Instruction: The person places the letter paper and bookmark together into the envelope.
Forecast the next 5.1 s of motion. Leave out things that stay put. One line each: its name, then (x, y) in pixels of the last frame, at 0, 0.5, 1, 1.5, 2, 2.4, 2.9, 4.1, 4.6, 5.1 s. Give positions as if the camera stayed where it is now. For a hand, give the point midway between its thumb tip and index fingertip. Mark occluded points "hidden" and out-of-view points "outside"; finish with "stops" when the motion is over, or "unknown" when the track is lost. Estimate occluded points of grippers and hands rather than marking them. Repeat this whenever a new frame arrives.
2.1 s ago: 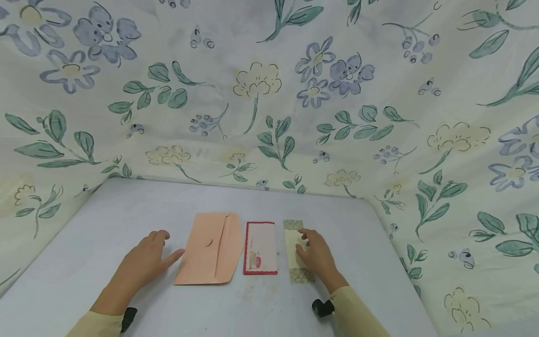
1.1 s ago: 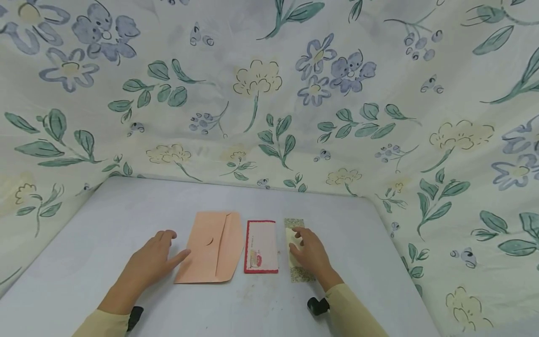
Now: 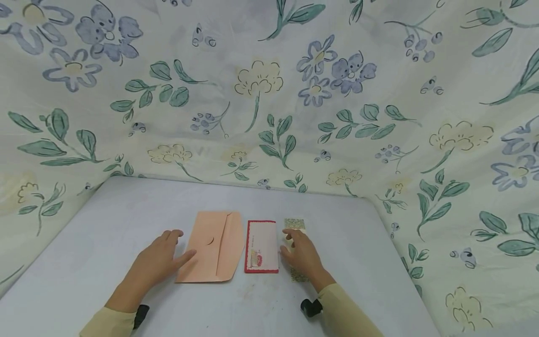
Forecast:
left hand: (177, 243) (182, 242) (187, 241) (192, 241) (197, 243) (202, 246) stops
right hand: (268, 238) (265, 239) (263, 240) (258, 241) (253, 242) (248, 242) (244, 244) (235, 240) (231, 240) (228, 243)

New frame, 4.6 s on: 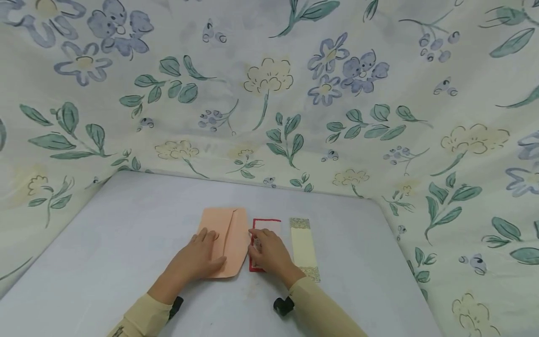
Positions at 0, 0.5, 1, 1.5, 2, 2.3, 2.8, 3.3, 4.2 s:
left hand: (208, 246) (209, 246) (220, 246) stops

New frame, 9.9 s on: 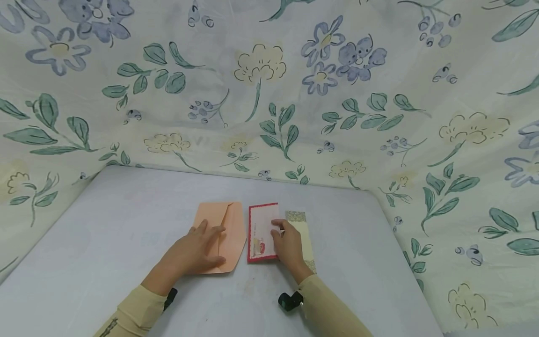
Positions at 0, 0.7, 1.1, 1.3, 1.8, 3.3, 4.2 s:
red-bordered letter paper: (264, 233) (260, 232) (258, 231) (257, 231) (254, 233) (244, 235) (240, 237)
right hand: (259, 225) (255, 224) (253, 225) (252, 224) (249, 226) (239, 229) (237, 230)

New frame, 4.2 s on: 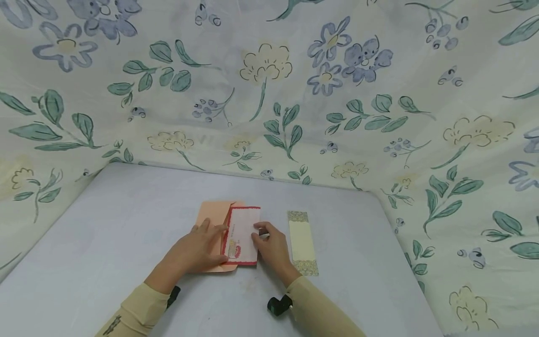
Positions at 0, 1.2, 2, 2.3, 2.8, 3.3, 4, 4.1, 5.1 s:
red-bordered letter paper: (243, 236) (235, 236) (231, 237) (230, 237) (228, 237) stops
right hand: (240, 229) (234, 229) (224, 231) (222, 233) (217, 231) (216, 232) (216, 231) (218, 231) (234, 229)

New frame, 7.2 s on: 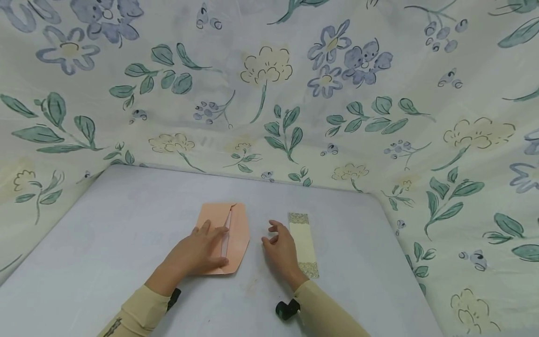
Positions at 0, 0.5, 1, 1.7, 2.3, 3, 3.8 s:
right hand: (253, 229) (258, 230) (263, 231) (272, 231) (281, 231) (284, 231) (287, 232)

